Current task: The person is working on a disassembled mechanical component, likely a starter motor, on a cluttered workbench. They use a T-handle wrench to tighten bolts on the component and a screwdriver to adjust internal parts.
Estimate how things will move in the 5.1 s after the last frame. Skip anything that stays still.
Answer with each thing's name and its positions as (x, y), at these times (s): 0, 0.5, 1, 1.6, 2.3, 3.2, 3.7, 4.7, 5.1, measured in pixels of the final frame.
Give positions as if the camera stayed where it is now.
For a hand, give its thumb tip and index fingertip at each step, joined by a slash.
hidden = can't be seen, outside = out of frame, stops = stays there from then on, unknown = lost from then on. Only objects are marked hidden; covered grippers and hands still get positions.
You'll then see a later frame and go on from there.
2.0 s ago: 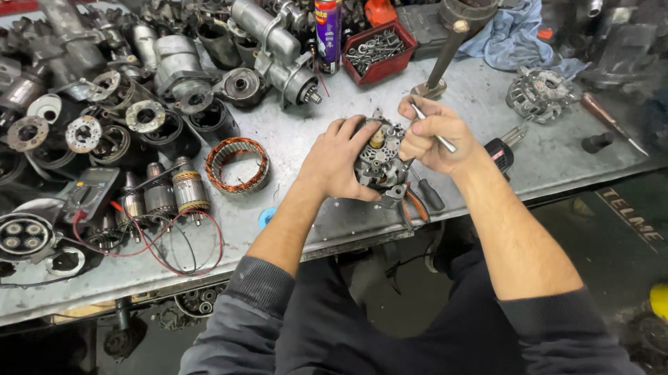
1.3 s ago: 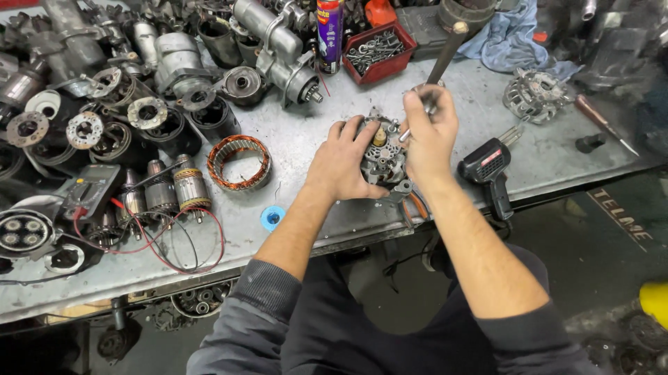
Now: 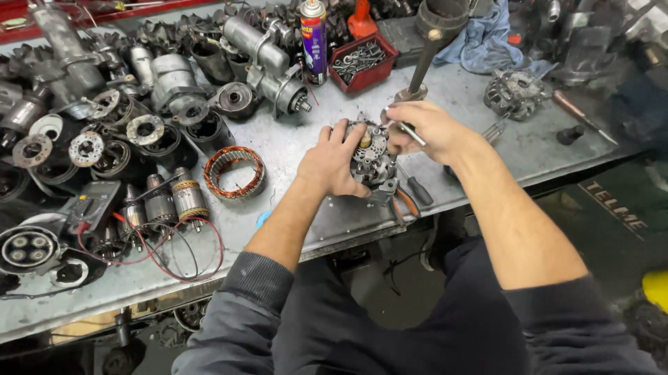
silver alternator with brass-colored shaft end: (367, 158) (367, 151) (373, 157) (370, 158) (376, 147) (366, 162) (363, 162) (367, 147) (373, 157)
steel T-handle wrench: (402, 136) (407, 122) (405, 131) (400, 138) (410, 121) (389, 151) (372, 140) (406, 122) (410, 113)
left hand: (364, 197)/(362, 123) (396, 180)/(352, 123) (358, 203)/(375, 114) (352, 198)/(368, 121) (396, 186)/(357, 126) (361, 195)/(361, 117) (365, 196)/(356, 116) (399, 180)/(345, 117) (355, 200)/(356, 104)
right hand: (389, 116)/(385, 122) (407, 83)/(402, 95) (405, 123)/(401, 116) (383, 161)/(399, 133) (393, 119)/(412, 103) (365, 130)/(393, 141) (358, 144)/(382, 132) (387, 120)/(423, 119) (388, 125)/(409, 119)

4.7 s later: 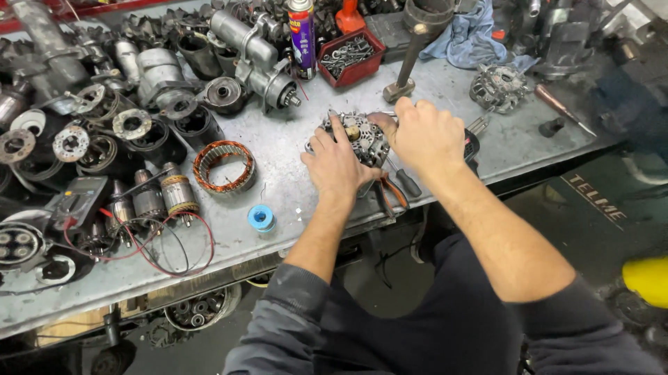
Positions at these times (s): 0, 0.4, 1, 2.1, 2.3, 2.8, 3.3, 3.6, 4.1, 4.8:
steel T-handle wrench: (388, 120) (392, 111) (387, 120) (351, 151) (352, 147) (372, 133) (396, 117) (387, 137) (365, 135) (357, 128)
left hand: (384, 178)/(329, 116) (341, 198)/(340, 103) (358, 198)/(331, 119) (352, 198)/(329, 114) (353, 195)/(326, 117) (368, 184)/(321, 126) (373, 197)/(322, 135) (345, 190)/(326, 108) (354, 196)/(338, 114) (355, 193)/(339, 115)
right hand: (370, 117)/(405, 117) (370, 122)/(391, 117) (370, 123)/(398, 116) (334, 164)/(361, 140) (344, 161)/(359, 140) (354, 144)/(381, 132) (380, 134)/(401, 108) (361, 140)/(398, 127) (347, 156)/(376, 133) (345, 134)/(369, 130)

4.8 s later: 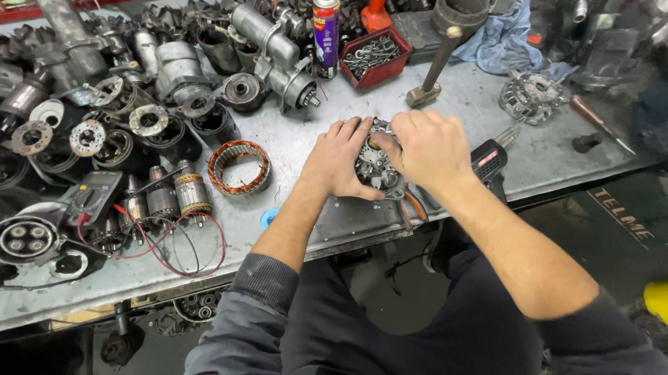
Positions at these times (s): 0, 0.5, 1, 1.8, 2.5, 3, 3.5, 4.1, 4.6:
steel T-handle wrench: (388, 133) (385, 141) (398, 133) (428, 146) (416, 146) (425, 151) (401, 147) (383, 140) (394, 140)
left hand: (378, 200)/(367, 116) (391, 195)/(359, 117) (400, 192)/(350, 120) (372, 198)/(358, 116) (370, 192)/(361, 129) (366, 194)/(362, 129) (368, 194)/(362, 129) (365, 193)/(364, 132) (382, 188)/(360, 131)
right hand: (375, 139)/(400, 136) (379, 146)/(396, 136) (388, 138)/(409, 128) (403, 118)/(429, 114) (396, 148)/(421, 136) (418, 146)/(441, 149) (381, 153)/(415, 148) (361, 131)/(394, 137) (371, 138)/(400, 129)

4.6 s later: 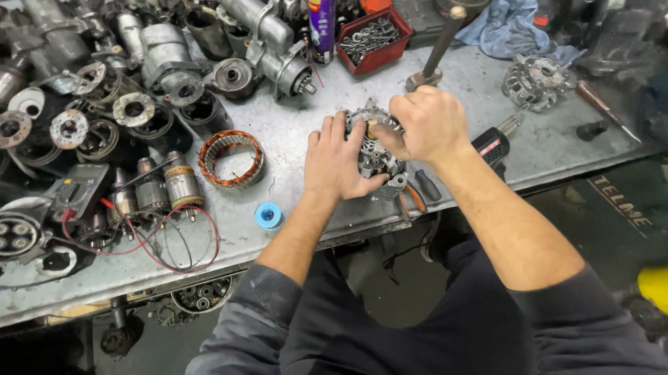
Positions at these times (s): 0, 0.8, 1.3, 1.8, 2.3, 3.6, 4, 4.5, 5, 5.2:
silver alternator with brass-colored shaft end: (376, 150) (376, 146) (376, 144) (374, 143) (374, 141) (381, 139) stops
steel T-handle wrench: (399, 130) (441, 137) (452, 129) (442, 139) stops
black-handled screwdriver: (423, 179) (423, 179) (423, 179) (423, 179) (424, 178) (426, 234) (400, 222) (391, 219) (399, 220) (407, 220)
left hand: (383, 179)/(361, 119) (378, 179)/(362, 115) (363, 185)/(344, 113) (364, 186)/(338, 111) (365, 184)/(336, 110) (361, 179)/(350, 117) (371, 179)/(349, 125) (371, 180)/(350, 125) (365, 180)/(354, 129) (365, 176)/(353, 125)
right hand: (373, 127)/(403, 118) (421, 94)/(445, 113) (451, 125)/(456, 129) (420, 152)/(438, 138) (420, 178)/(432, 164) (409, 221)/(416, 202) (388, 217)/(391, 195) (369, 211)/(384, 188) (380, 214)/(391, 186) (385, 214)/(393, 186)

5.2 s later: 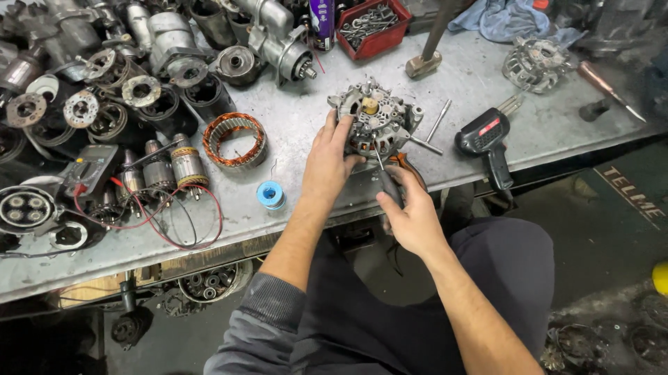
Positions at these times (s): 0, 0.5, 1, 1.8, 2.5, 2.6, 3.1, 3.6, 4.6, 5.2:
black-handled screwdriver: (384, 176) (378, 182) (380, 179) (381, 188) (384, 188) (387, 190) (390, 194) (400, 192) (415, 180) (422, 178)
left hand: (362, 163)/(348, 113) (364, 164)/(350, 114) (363, 165)/(348, 115) (362, 166)/(350, 115) (374, 163)/(352, 120) (370, 163)/(351, 116) (337, 145)/(332, 110) (321, 145)/(333, 108) (339, 143)/(337, 128) (325, 132)/(321, 119)
right hand: (380, 197)/(388, 170) (370, 200)/(385, 176) (371, 196)/(386, 172) (379, 205)/(389, 185) (379, 204)/(393, 186) (384, 204)/(397, 187) (391, 206)/(402, 190) (399, 201)/(411, 186) (411, 190)/(427, 180) (426, 189)/(441, 179)

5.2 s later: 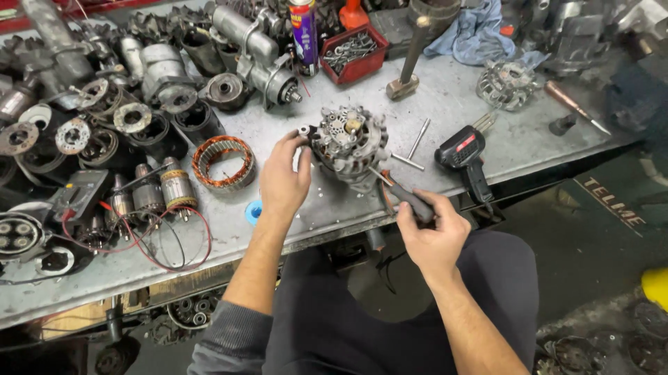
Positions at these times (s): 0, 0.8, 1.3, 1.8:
silver alternator with brass-colored shaft end: (348, 142) (355, 141) (359, 149) (357, 150)
black-handled screwdriver: (399, 192) (426, 193) (390, 148) (390, 147)
left hand: (307, 151)/(303, 139) (356, 144)/(340, 126) (352, 138)/(342, 125) (352, 137)/(344, 126)
right hand: (404, 202)/(417, 192) (417, 199)/(432, 186) (364, 168)/(382, 125) (361, 170)/(379, 128)

